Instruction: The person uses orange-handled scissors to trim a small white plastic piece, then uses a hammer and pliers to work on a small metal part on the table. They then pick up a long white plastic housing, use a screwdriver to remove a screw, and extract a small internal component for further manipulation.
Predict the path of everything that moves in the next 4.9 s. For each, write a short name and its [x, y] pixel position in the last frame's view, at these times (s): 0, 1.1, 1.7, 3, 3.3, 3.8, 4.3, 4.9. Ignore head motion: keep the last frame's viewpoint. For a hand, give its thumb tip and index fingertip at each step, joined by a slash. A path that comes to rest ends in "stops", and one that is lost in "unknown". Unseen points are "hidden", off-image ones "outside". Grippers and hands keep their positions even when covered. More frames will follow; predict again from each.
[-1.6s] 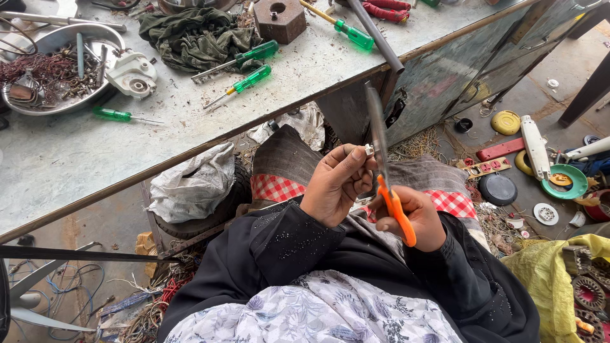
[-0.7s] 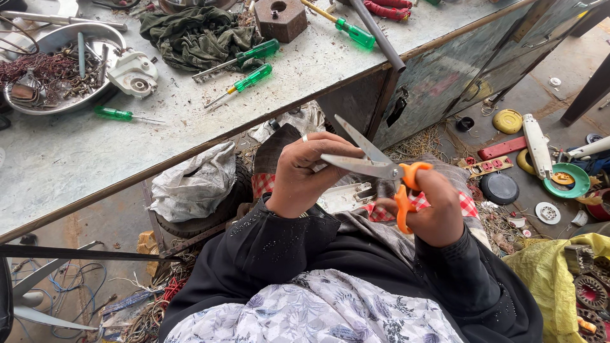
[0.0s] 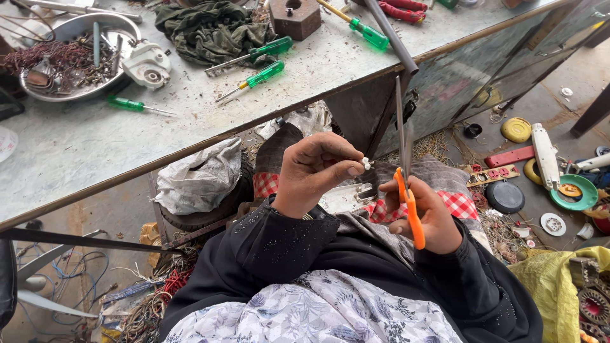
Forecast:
orange-handled scissors: [406, 178] [354, 182] [348, 186] [376, 106] [362, 76] [356, 68] [359, 55] [338, 63]
small white plastic piece with metal contacts: [367, 163] [324, 176] [316, 178] [302, 134] [308, 140] [300, 144] [300, 148] [313, 153]
left hand: [355, 170]/[354, 156] [314, 164]/[319, 153] [304, 165]/[313, 157] [286, 128]/[289, 126] [294, 133]/[297, 123] [293, 140]/[295, 127] [298, 145]/[300, 132] [305, 157]/[304, 143]
right hand: [393, 234]/[385, 189] [351, 225]/[372, 180] [352, 230]/[371, 190] [382, 149]/[391, 141] [367, 98]/[390, 86] [354, 86]/[370, 77] [350, 70]/[357, 67] [320, 160]/[317, 141]

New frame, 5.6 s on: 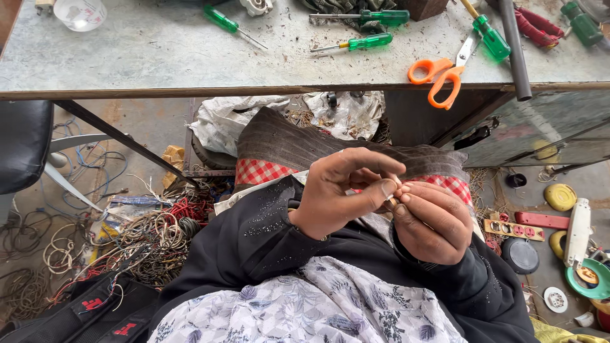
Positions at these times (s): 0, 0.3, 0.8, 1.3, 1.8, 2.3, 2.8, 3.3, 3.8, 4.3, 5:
orange-handled scissors: [455, 69] [455, 69] [455, 69] [455, 69] [455, 69] [460, 67] [469, 82] [467, 92] [426, 183] [440, 192] [431, 187]
small white plastic piece with metal contacts: [396, 191] [404, 200] [398, 190] [411, 188] [391, 181] [371, 169] [370, 168] [381, 171] [396, 170] [443, 184] [435, 155]
left hand: [389, 185]/[398, 168] [392, 200]/[403, 172] [391, 203]/[400, 179] [381, 192]/[395, 183] [389, 192]/[393, 176] [364, 184]/[366, 169] [360, 179]/[367, 161] [369, 178]/[376, 163] [387, 175]/[390, 165] [427, 189]/[432, 179] [421, 160]/[427, 151]
right hand: [390, 198]/[402, 207] [400, 203]/[418, 205] [407, 201]/[432, 187] [425, 181]/[426, 177] [401, 177]/[401, 171] [430, 88]/[452, 76] [459, 103]/[465, 97] [456, 124]/[477, 103] [406, 251]/[426, 167] [401, 255]/[450, 171] [401, 226]/[426, 176]

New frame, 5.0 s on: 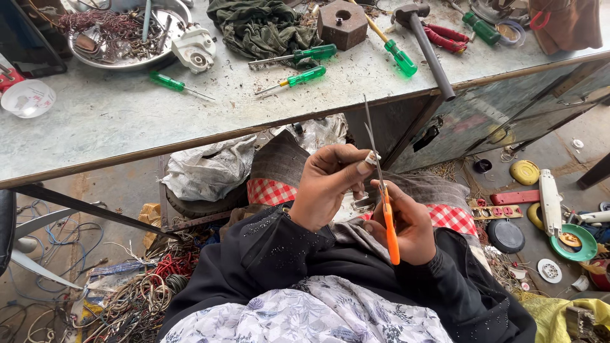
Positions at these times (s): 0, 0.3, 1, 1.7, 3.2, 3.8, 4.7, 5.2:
orange-handled scissors: [382, 187] [376, 186] [368, 147] [392, 61] outside stops
small white plastic piece with metal contacts: [373, 158] [363, 148] [331, 131] [335, 64] [356, 26] [355, 20] [358, 17] [352, 8]
metal hammer: [425, 46] [425, 46] [425, 46] [425, 46] [375, 10] outside outside outside
left hand: [362, 165]/[366, 156] [353, 156]/[358, 149] [326, 143]/[322, 130] [327, 70]/[327, 58] [349, 27]/[350, 20] [352, 24]/[351, 18] [351, 22]/[349, 21] [347, 9]/[357, 2]
right hand: [365, 228]/[377, 178] [366, 230]/[367, 184] [383, 191]/[386, 149] [388, 90]/[404, 80] [396, 67]/[399, 35] [395, 66]/[400, 37] [462, 37]/[460, 24] [446, 51]/[457, 29]

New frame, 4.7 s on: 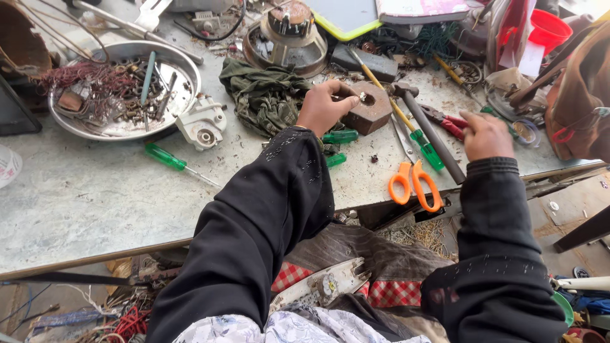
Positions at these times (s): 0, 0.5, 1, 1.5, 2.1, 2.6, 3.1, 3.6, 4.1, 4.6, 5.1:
small white plastic piece with metal contacts: [363, 97] [358, 89] [361, 81] [383, 98] [397, 111] [412, 94] [385, 39] [367, 82] [358, 95] stops
metal hammer: [426, 129] [426, 129] [426, 129] [426, 129] [426, 129] [426, 129] [426, 129] [413, 121] [422, 122] [407, 107] [437, 73]
red-handled pliers: [451, 124] [445, 124] [474, 148] [408, 167] [419, 160] [414, 160] [388, 108] [323, 91] [316, 99] stops
left hand: [355, 101]/[352, 98] [353, 90]/[365, 83] [358, 85]/[360, 79] [373, 101]/[380, 90] [386, 106]/[394, 97] [397, 115]/[410, 106] [394, 103]/[403, 121] [315, 87]/[311, 86] [313, 100]/[306, 94] stops
right hand: [463, 129]/[462, 114] [444, 135]/[455, 113] [478, 155]/[472, 136] [419, 173]/[387, 161] [464, 179]/[392, 157] [425, 179]/[406, 146] [377, 154]/[420, 110] [428, 137]/[432, 123] [425, 135]/[439, 116] [419, 138]/[428, 102] [426, 127]/[437, 102]

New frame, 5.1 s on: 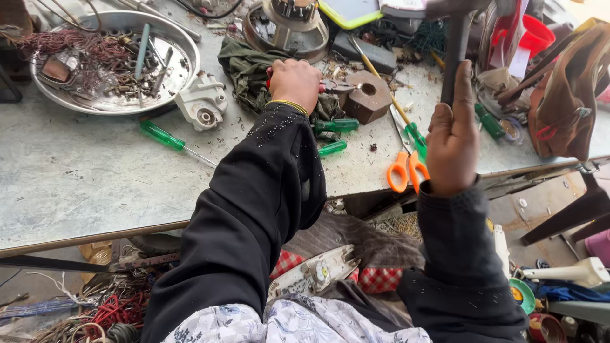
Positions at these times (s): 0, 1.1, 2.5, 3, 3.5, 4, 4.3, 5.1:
small white plastic piece with metal contacts: [359, 87] [357, 84] hidden [354, 82] [352, 76] [356, 65] [350, 37] [345, 2]
metal hammer: [454, 57] [425, 75] [389, 96] [411, 69] [423, 55] [430, 87] [433, 115] [439, 114]
red-handled pliers: [321, 87] [319, 87] [318, 85] [317, 88] [315, 82] [315, 75] [307, 60] [308, 39]
left hand: [316, 87]/[310, 81] [319, 87]/[310, 83] [312, 87]/[312, 86] [310, 84]/[308, 84] [309, 81]/[307, 83] [313, 74]/[308, 73] [302, 62]/[301, 58] [297, 47]/[300, 37]
right hand: [431, 116]/[442, 92] [420, 121]/[431, 87] [398, 118]/[398, 95] [415, 104]/[417, 90] [416, 108]/[425, 76] [431, 117]/[438, 91] [438, 131]/[441, 119] [339, 71]/[344, 67]

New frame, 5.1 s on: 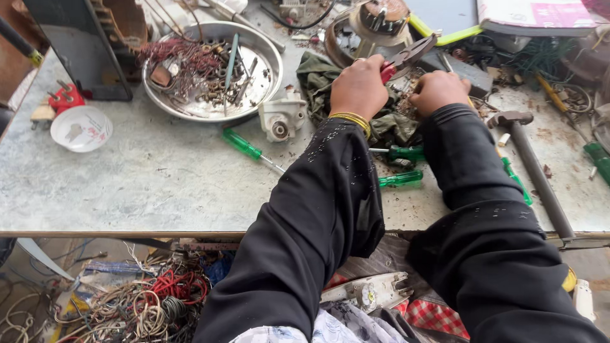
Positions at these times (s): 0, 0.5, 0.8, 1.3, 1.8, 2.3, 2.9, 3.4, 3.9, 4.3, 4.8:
small white plastic piece with metal contacts: [437, 34] [435, 28] [431, 24] [427, 26] [441, 49] [455, 72] [460, 91] stops
red-handled pliers: [389, 70] [388, 67] [387, 64] [386, 64] [415, 54] [403, 89] [406, 101] stops
left hand: [375, 77]/[380, 67] [374, 73]/[378, 63] [374, 71]/[377, 63] [372, 72]/[376, 63] [380, 74]/[370, 65] [395, 90]/[398, 85] [403, 110]/[405, 96] [390, 99]/[405, 91] [387, 97]/[403, 83] stops
right hand: [413, 99]/[420, 95] [411, 96]/[419, 90] [416, 97]/[420, 90] [439, 69]/[442, 63] [313, 53]/[322, 44] [464, 76]/[471, 56] [465, 92]/[468, 83] [473, 91]/[475, 83] [470, 91]/[470, 81] [466, 91]/[467, 81] [464, 93]/[465, 83]

